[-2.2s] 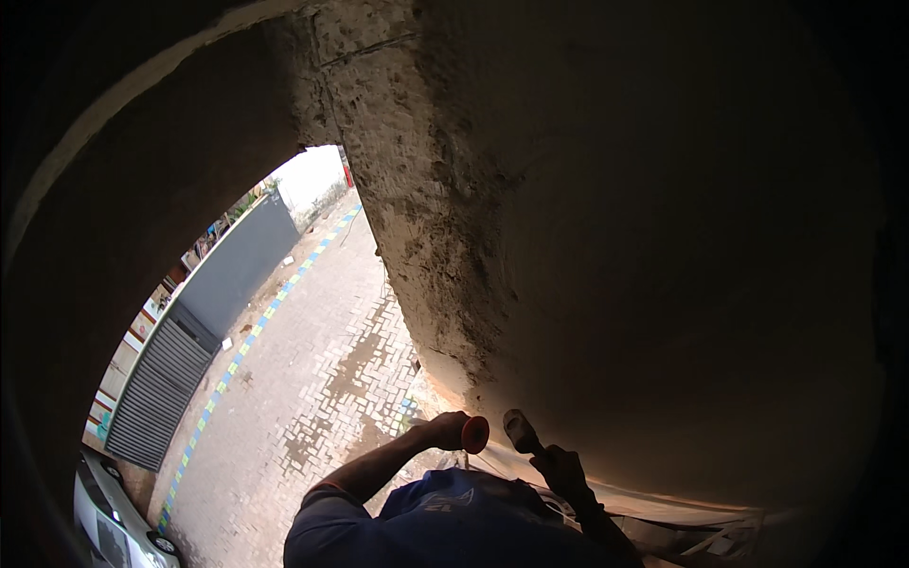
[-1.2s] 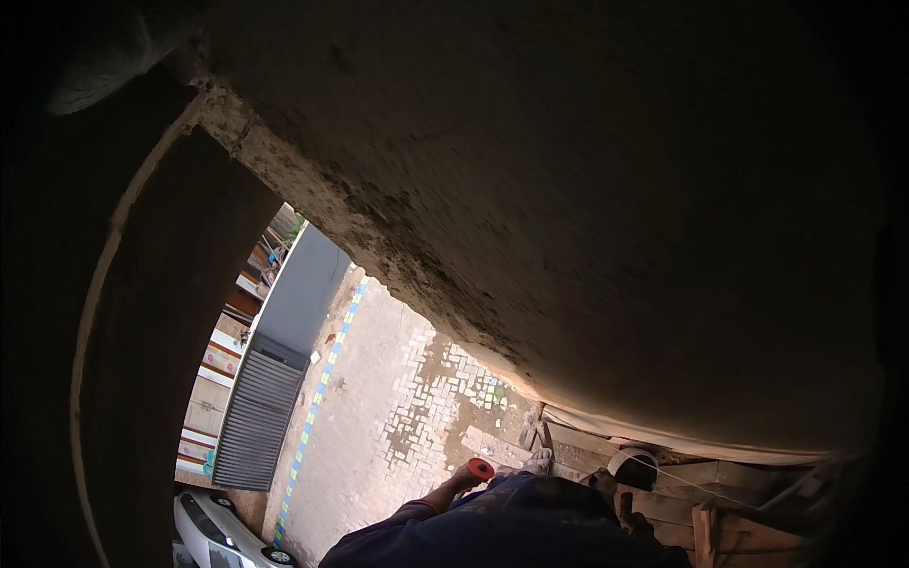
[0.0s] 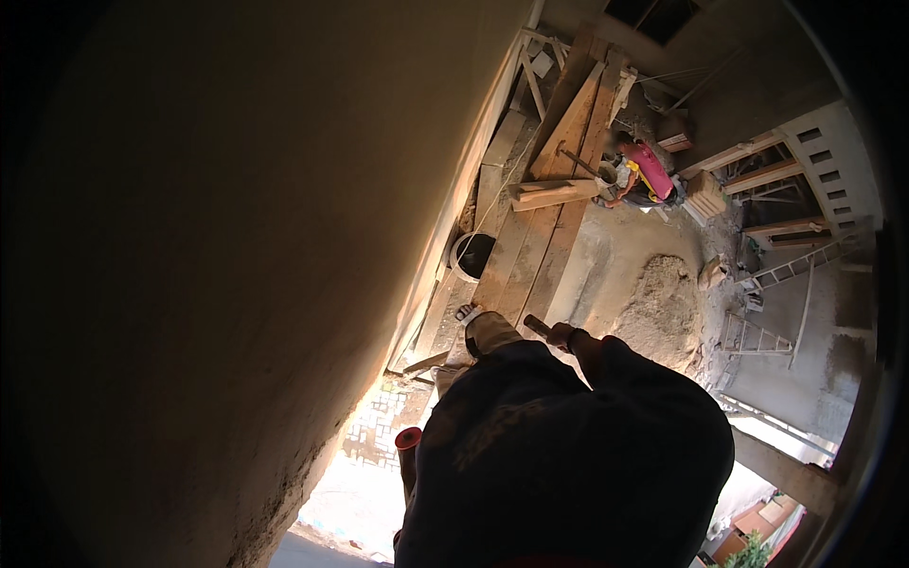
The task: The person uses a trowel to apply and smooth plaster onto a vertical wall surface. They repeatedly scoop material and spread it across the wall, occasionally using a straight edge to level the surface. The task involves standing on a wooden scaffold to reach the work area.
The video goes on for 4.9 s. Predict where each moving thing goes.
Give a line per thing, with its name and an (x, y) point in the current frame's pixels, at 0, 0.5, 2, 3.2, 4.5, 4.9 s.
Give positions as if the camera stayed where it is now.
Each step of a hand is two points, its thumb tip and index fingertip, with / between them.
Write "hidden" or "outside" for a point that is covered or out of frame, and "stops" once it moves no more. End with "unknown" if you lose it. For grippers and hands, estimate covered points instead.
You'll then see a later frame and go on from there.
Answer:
chisel with red hand guard: (408, 442) (400, 420) (491, 225) (499, 219) (528, 221) (528, 221)
short-handled club hammer: (543, 329) (538, 286) (588, 246) (559, 226) stops
long wooden straight edge: (568, 131) (568, 131) (568, 131) (568, 131) (563, 122) (539, 146)
left hand: (417, 428)/(416, 426) (415, 422)/(407, 412) (482, 258)/(477, 254) (503, 238)/(503, 236) (506, 219)/(501, 208) (517, 163)/(523, 172)
right hand: (548, 340)/(553, 343) (544, 305)/(547, 310) (594, 265)/(594, 274) (560, 247)/(564, 237) (528, 160)/(537, 156) (522, 178)/(528, 169)

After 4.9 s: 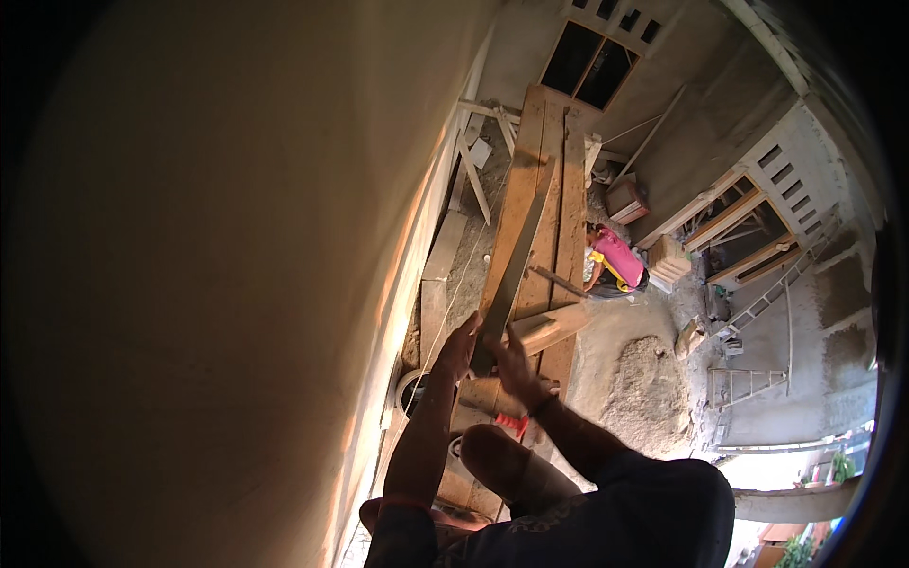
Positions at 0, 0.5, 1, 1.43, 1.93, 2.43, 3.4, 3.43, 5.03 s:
long wooden straight edge: (513, 273) (525, 318) (525, 326) (457, 298) (99, 526) hidden hidden hidden hidden
left hand: (479, 315)/(490, 324) (568, 386)/(523, 375) outside unknown
right hand: (490, 343)/(498, 320) (556, 300)/(535, 312) (595, 237)/(591, 198) unknown

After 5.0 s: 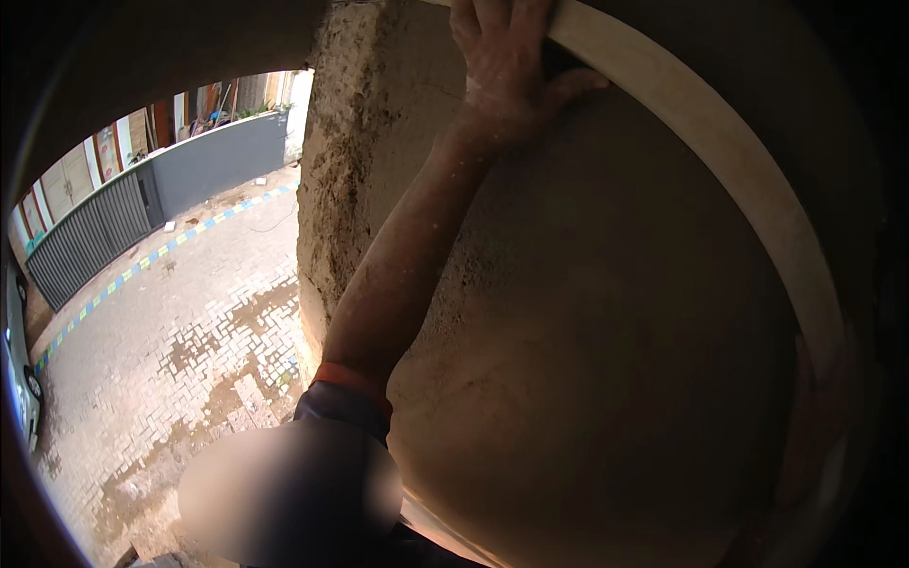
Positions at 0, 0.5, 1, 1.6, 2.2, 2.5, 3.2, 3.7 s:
long wooden straight edge: (731, 153) (669, 56) outside outside (688, 43) (655, 33) (626, 92) (654, 38)
left hand: (597, 73)/outside (642, 87)/(639, 24) (618, 69)/outside (646, 92)/(650, 28) (657, 136)/(667, 79) (627, 107)/(635, 47) (594, 138)/(601, 91) (596, 72)/(602, 23)

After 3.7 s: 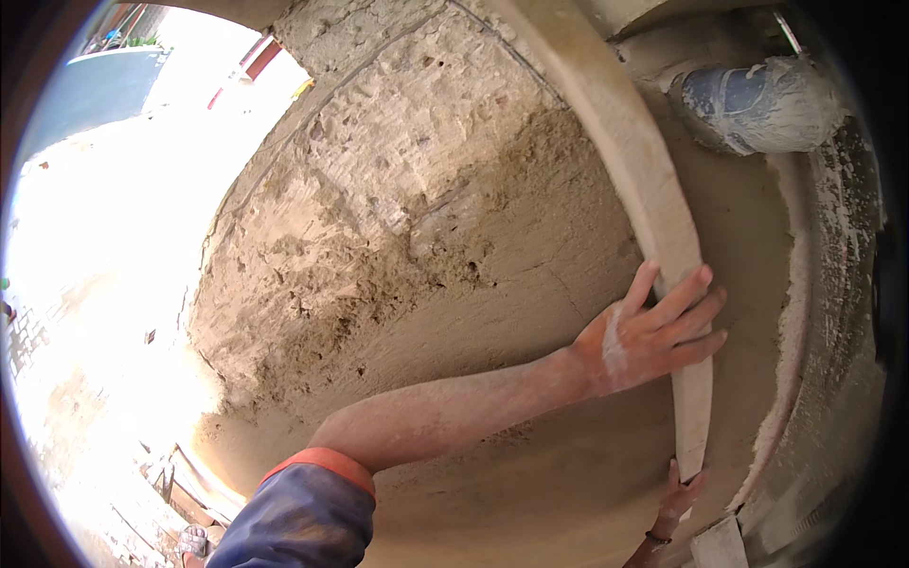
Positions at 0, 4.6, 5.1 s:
long wooden straight edge: (660, 220) (500, 253) (413, 324)
left hand: (681, 346)/(715, 336) outside (317, 28)/(331, 19)

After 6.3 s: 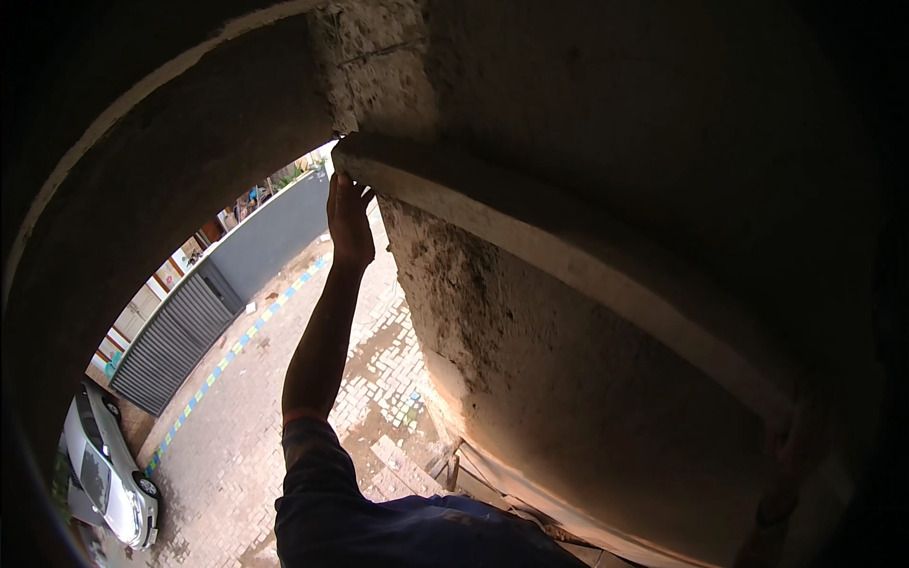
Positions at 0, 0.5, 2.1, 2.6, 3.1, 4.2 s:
long wooden straight edge: (589, 256) (544, 336) hidden hidden hidden outside
left hand: (338, 177)/(353, 154) (332, 239)/(347, 216) (329, 138)/(316, 127) unknown
right hand: (778, 425)/(805, 393) (755, 469)/(783, 443) unknown

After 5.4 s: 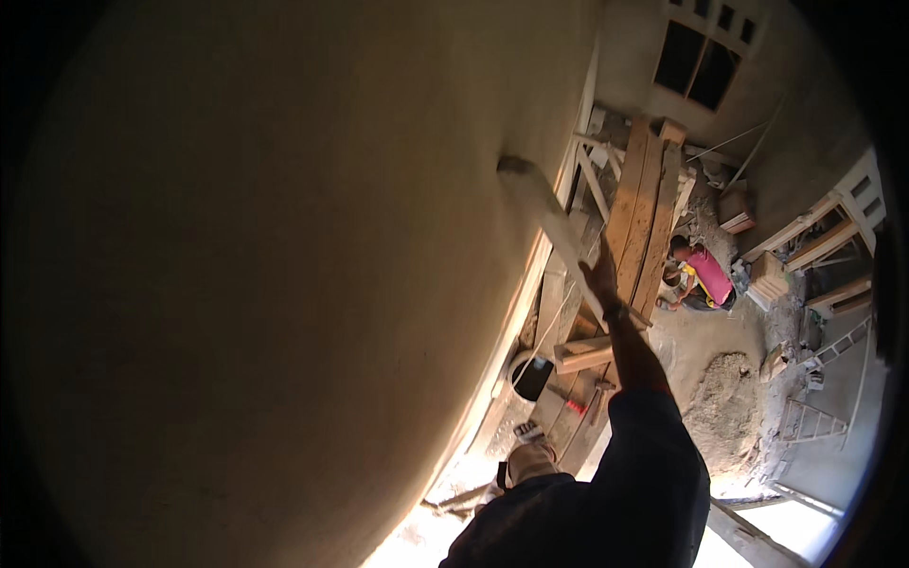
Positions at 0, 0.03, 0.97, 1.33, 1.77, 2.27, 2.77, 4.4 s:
long wooden straight edge: (561, 239) (560, 235) (580, 249) stops
left hand: outside outside outside (378, 520)/(408, 493) (395, 525)/(413, 516) (350, 544)/(366, 529) (408, 523)/(415, 518) (473, 474)/(472, 473)
right hand: (581, 265)/(600, 234) (584, 268)/(605, 241) (438, 533)/(449, 532) (425, 511)/(417, 515) (528, 452)/(528, 441) (577, 469)/(578, 464) (583, 471)/(586, 479) (579, 413)/(580, 407)

